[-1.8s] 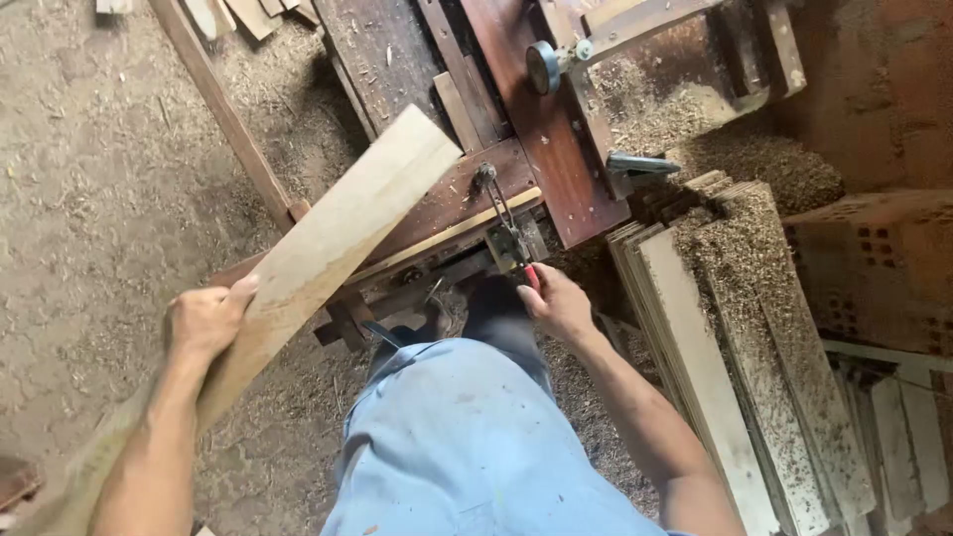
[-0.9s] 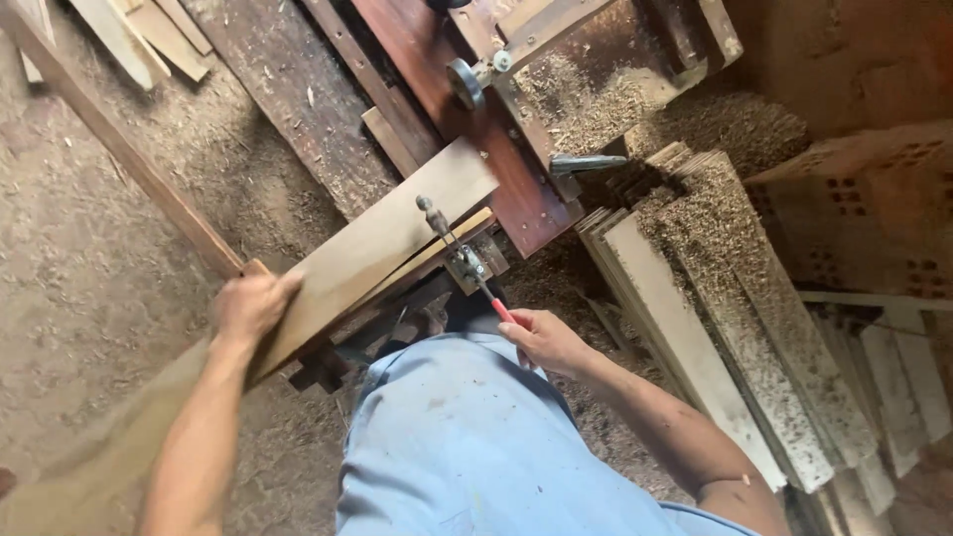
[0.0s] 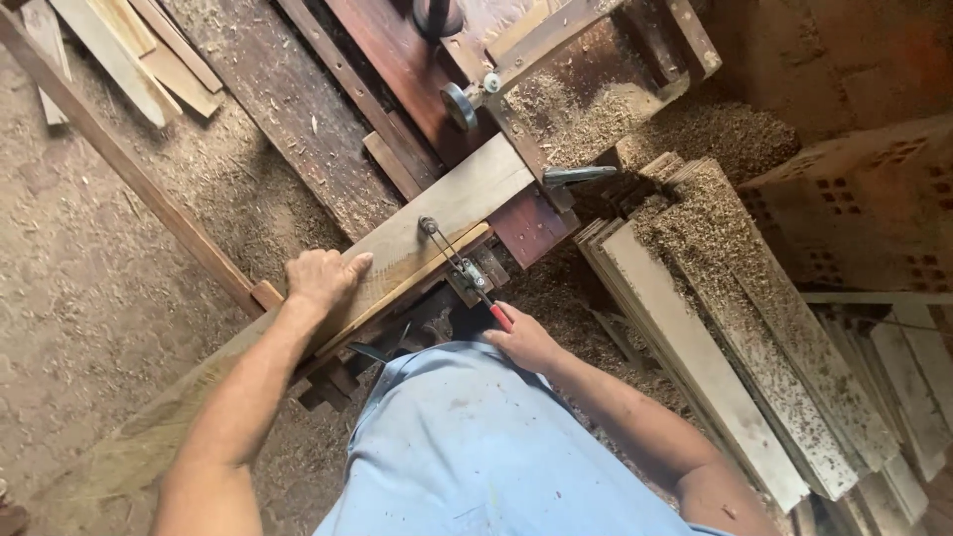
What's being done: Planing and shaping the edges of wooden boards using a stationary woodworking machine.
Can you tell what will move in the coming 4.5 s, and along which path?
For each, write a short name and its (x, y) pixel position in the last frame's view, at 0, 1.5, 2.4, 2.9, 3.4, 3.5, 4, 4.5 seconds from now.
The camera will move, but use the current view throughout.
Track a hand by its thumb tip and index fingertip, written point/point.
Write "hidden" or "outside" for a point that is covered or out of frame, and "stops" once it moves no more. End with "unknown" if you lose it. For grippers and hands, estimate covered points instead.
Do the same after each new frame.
pale wooden board with tan stain: (283, 328) (227, 197) (222, 167) (217, 161) (212, 152) (211, 150) (207, 148) (200, 147)
reddish wooden sliding carriage: (357, 316) (253, 255) (242, 235) (235, 228) (228, 221) (227, 219) (229, 214) (218, 211)
red-handled toggle clamp: (471, 275) (371, 41) stops
left hand: (371, 257)/(334, 275) (336, 211)/(307, 184) (329, 195)/(298, 162) (325, 192)/(293, 160) (318, 185)/(287, 150) (318, 184)/(286, 153) (317, 179)/(287, 142) (312, 176)/(280, 142)
right hand: (486, 333)/(500, 302) (365, 111)/(364, 64) (354, 89)/(353, 46) (351, 82)/(350, 40) (347, 76)/(346, 35) (345, 73)/(345, 32) (344, 70)/(342, 29) (341, 66)/(341, 24)

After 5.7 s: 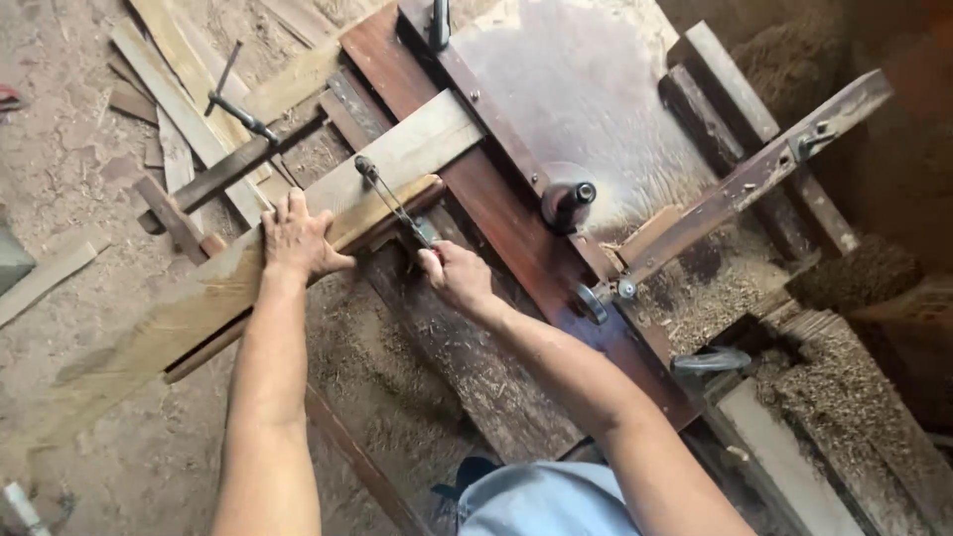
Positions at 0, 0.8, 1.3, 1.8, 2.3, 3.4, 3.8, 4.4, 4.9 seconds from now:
pale wooden board with tan stain: (246, 272) (250, 334) outside outside outside (678, 480) (665, 453) (653, 422) (620, 365)
reddish wooden sliding carriage: (283, 290) (307, 355) (439, 507) (469, 506) stops
red-handled toggle clamp: (421, 234) (440, 302) (575, 514) (595, 510) stops
left hand: (350, 264)/(325, 227) (311, 316)/(270, 307) outside outside outside (579, 323)/(541, 327) (562, 294)/(521, 303) (557, 263)/(525, 271) (508, 194)/(484, 210)
right hand: (420, 252)/(432, 253) (446, 341)/(462, 340) outside outside outside outside outside outside (729, 493)/(748, 530)

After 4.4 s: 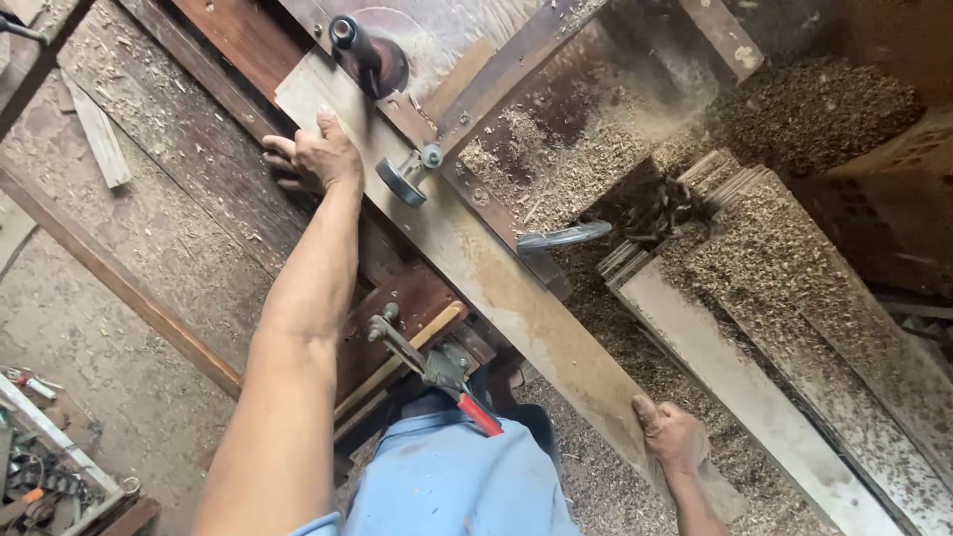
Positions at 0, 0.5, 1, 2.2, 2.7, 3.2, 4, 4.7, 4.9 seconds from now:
pale wooden board with tan stain: (484, 275) (433, 217) (387, 165) (317, 121) (266, 52) (232, 21) (233, 77) outside outside
left hand: (326, 108)/(315, 130) (255, 37)/(259, 68) (207, 6)/(177, 46) (242, 44)/(233, 71) outside/(207, 24) (346, 142)/(332, 157) (275, 100)/(270, 116) (194, 16)/(197, 37) outside/(189, 26)
right hand: (638, 400)/(655, 432) (587, 344)/(609, 380) (551, 304)/(571, 336) (548, 335)/(611, 337) (452, 295)/(461, 271) (450, 284)/(460, 260) (353, 283)/(342, 246) (289, 213)/(274, 169) (275, 196)/(263, 148)

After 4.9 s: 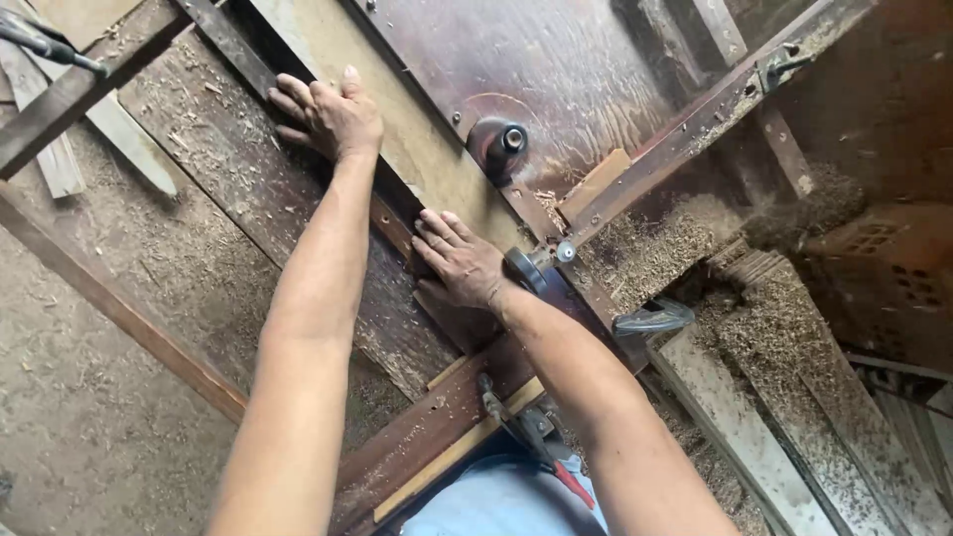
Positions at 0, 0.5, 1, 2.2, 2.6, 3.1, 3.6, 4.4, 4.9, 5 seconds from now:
pale wooden board with tan stain: (320, 30) outside outside hidden hidden hidden hidden hidden hidden hidden
pale wooden board with olive edge: (759, 454) (759, 454) (759, 454) (759, 454) (759, 454) (759, 454) (756, 453) (755, 458) (764, 501) outside
reddish wooden sliding carriage: (387, 462) (387, 462) (387, 462) (424, 478) (424, 458) (436, 492) (479, 508) stops
left hand: (348, 69)/(323, 87) (376, 69)/(306, 76) (357, 87)/(328, 84) (449, 448)/(419, 440) (424, 429)/(392, 429) (394, 485)/(357, 496) outside (659, 533)/(633, 514) outside outside
right hand: (425, 283)/(417, 234) (379, 216)/(369, 169) (337, 184)/(329, 154) outside (618, 531)/(608, 525) (681, 515)/(682, 509) (728, 466)/(756, 428) (771, 483)/(756, 480) (788, 532)/(745, 522) outside

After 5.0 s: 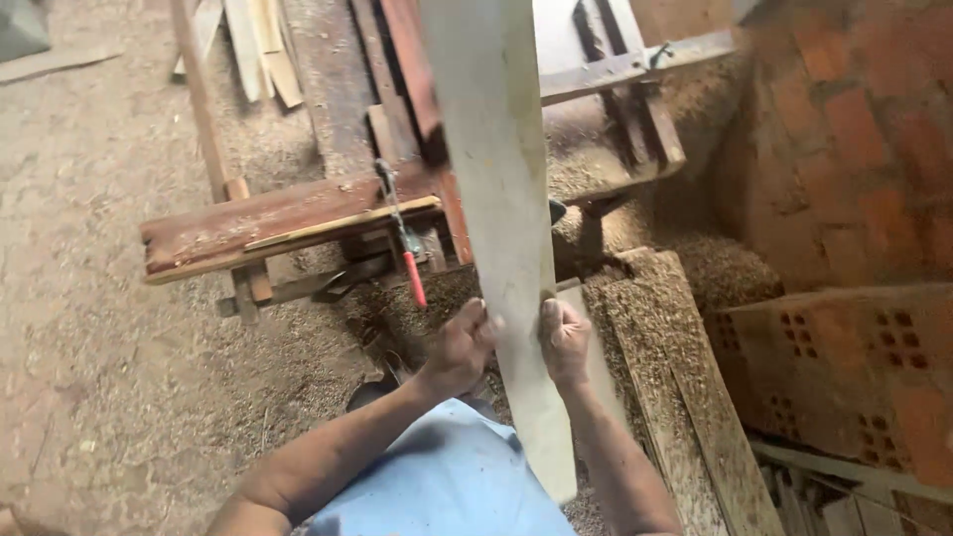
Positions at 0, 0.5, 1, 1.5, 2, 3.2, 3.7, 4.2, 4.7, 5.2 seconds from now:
pale wooden board with olive edge: (506, 223) (94, 226) (149, 285) (207, 222) (224, 160) (200, 212) (214, 175) (224, 135) (222, 98) (219, 78)
reddish wooden sliding carriage: (290, 223) (290, 223) (290, 223) (290, 223) (245, 183) (239, 240) (245, 211) (236, 181) (234, 150) (233, 132)
red-handled toggle clamp: (404, 238) (404, 238) (419, 264) (413, 285) (413, 285) (366, 212) outside stops
left hand: (501, 326)/(503, 310) (158, 334)/(167, 355) (164, 252)/(161, 269) (299, 190)/(269, 211) (339, 199)/(334, 167) (349, 226)/(347, 191) (333, 215)/(335, 180) (328, 180)/(326, 145) (323, 150)/(316, 119) (319, 133)/(316, 101)
right hand: (550, 302)/(534, 319) (341, 306)/(347, 280) (402, 285)/(398, 295) (391, 209)/(403, 201) (381, 135)/(384, 113) (367, 261)/(389, 268) (372, 140)/(378, 112) (367, 118)/(368, 87) (359, 80)/(363, 50) (355, 68)/(359, 41)

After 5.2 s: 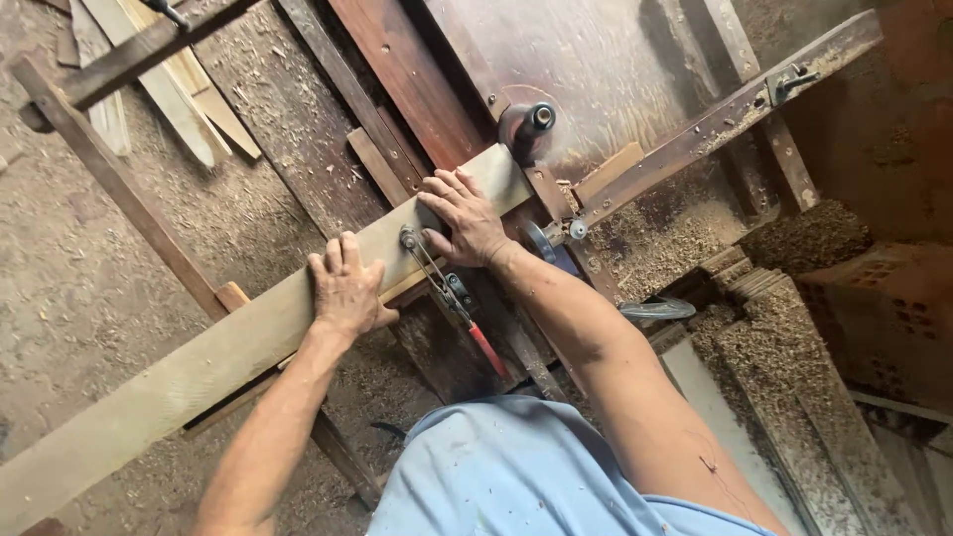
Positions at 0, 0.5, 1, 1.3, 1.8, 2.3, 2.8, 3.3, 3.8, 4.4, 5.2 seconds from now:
pale wooden board with olive edge: (268, 331) (261, 325) (258, 320) (266, 307) (244, 296) (237, 290) (219, 274) (221, 321) outside outside outside
reddish wooden sliding carriage: (295, 357) (288, 357) (285, 352) (287, 346) (272, 339) (271, 323) (265, 291) (302, 322) (441, 534) outside outside
red-handled toggle clamp: (454, 298) (454, 298) (454, 298) (454, 298) (454, 298) (454, 298) (435, 249) (448, 291) (569, 502) outside outside
left hand: (395, 317)/(374, 271) (393, 312)/(368, 271) (390, 306)/(366, 264) (385, 299)/(358, 262) (378, 284)/(359, 240) (378, 266)/(352, 228) (369, 248)/(348, 199) (315, 264)/(270, 261) (332, 517)/(302, 521) outside outside
right hand: (425, 233)/(420, 193) (423, 227)/(419, 186) (418, 219)/(416, 182) (418, 214)/(414, 177) (412, 196)/(410, 160) (408, 181)/(412, 146) (439, 261)/(442, 256) (460, 322)/(459, 341) (569, 526)/(569, 503) outside outside

